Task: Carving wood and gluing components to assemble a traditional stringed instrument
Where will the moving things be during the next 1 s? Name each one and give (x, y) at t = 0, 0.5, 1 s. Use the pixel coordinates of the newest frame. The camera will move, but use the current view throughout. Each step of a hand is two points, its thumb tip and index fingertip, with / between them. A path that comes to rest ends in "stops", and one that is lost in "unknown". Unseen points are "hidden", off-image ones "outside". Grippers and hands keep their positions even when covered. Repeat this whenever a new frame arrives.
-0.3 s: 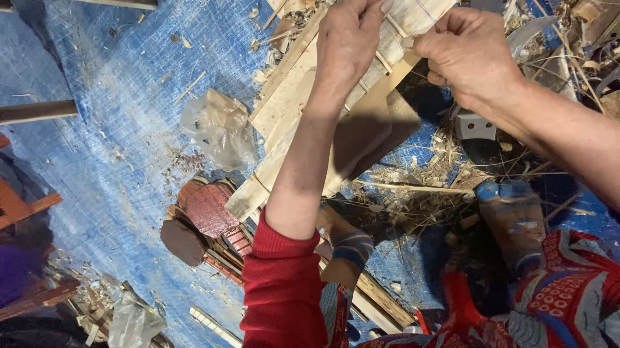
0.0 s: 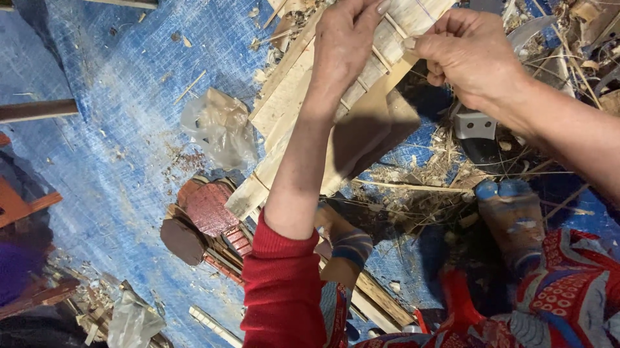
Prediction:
left hand: (378, 6)/(383, 6) (398, 16)/(387, 4) (394, 22)/(384, 9)

